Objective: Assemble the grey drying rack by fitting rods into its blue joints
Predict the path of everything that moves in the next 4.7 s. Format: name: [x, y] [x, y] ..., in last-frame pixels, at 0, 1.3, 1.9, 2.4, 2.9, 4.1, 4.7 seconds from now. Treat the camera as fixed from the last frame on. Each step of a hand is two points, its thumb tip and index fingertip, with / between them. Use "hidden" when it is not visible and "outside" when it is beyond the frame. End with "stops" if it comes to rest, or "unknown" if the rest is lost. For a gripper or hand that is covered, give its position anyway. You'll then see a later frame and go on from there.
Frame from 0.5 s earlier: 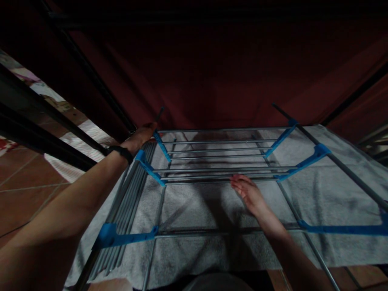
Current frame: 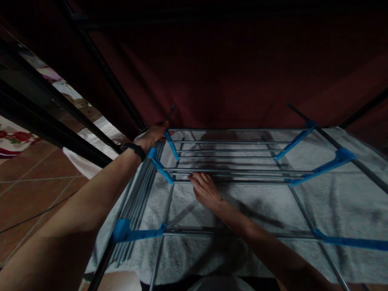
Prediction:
right hand: [196, 185]/[187, 178] [194, 179]/[185, 175] [194, 180]/[185, 177] [193, 180]/[185, 177] [194, 179]/[185, 175] [177, 178]/[173, 176] [175, 180]/[169, 176]

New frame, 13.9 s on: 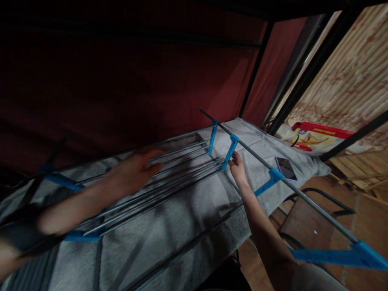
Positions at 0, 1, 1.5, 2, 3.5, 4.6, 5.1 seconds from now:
left hand: [172, 162]/[174, 156] [222, 159]/[225, 155] [221, 159]/[226, 154] [221, 159]/[226, 154] [217, 159]/[218, 151] [33, 167]/[39, 173] [45, 162]/[61, 169]
right hand: [229, 162]/[231, 151] [227, 159]/[225, 155] [226, 159]/[224, 156] [226, 159]/[224, 156] [225, 162]/[225, 156] [153, 174]/[137, 170] [97, 169]/[99, 164]

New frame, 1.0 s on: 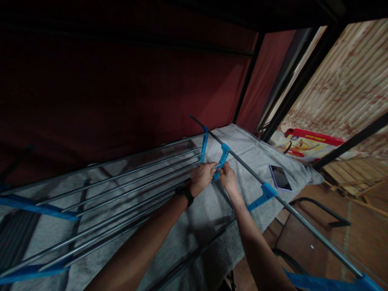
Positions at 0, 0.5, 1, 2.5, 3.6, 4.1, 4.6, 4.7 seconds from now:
grey drying rack with blue joints: [161, 202] [160, 202] [160, 203] [158, 204] [151, 209] stops
left hand: [214, 170]/[217, 165] [213, 170]/[218, 164] [213, 170]/[218, 164] [208, 171]/[210, 162] outside outside/[19, 187] [3, 176]/[24, 187] [3, 175]/[24, 186]
right hand: [219, 169]/[218, 165] [219, 170]/[216, 165] [219, 170]/[216, 166] [218, 172]/[217, 166] [131, 194]/[111, 189] [64, 187]/[70, 180] [64, 186]/[71, 184] [64, 186]/[71, 184]

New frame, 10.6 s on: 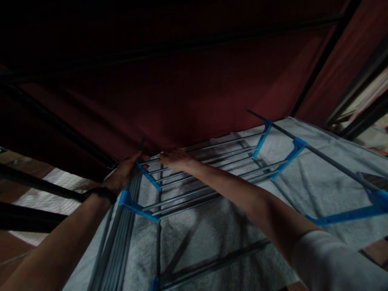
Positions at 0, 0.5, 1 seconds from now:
right hand: [160, 162]/[162, 158] [194, 149]/[187, 145] [277, 105]/[270, 111]

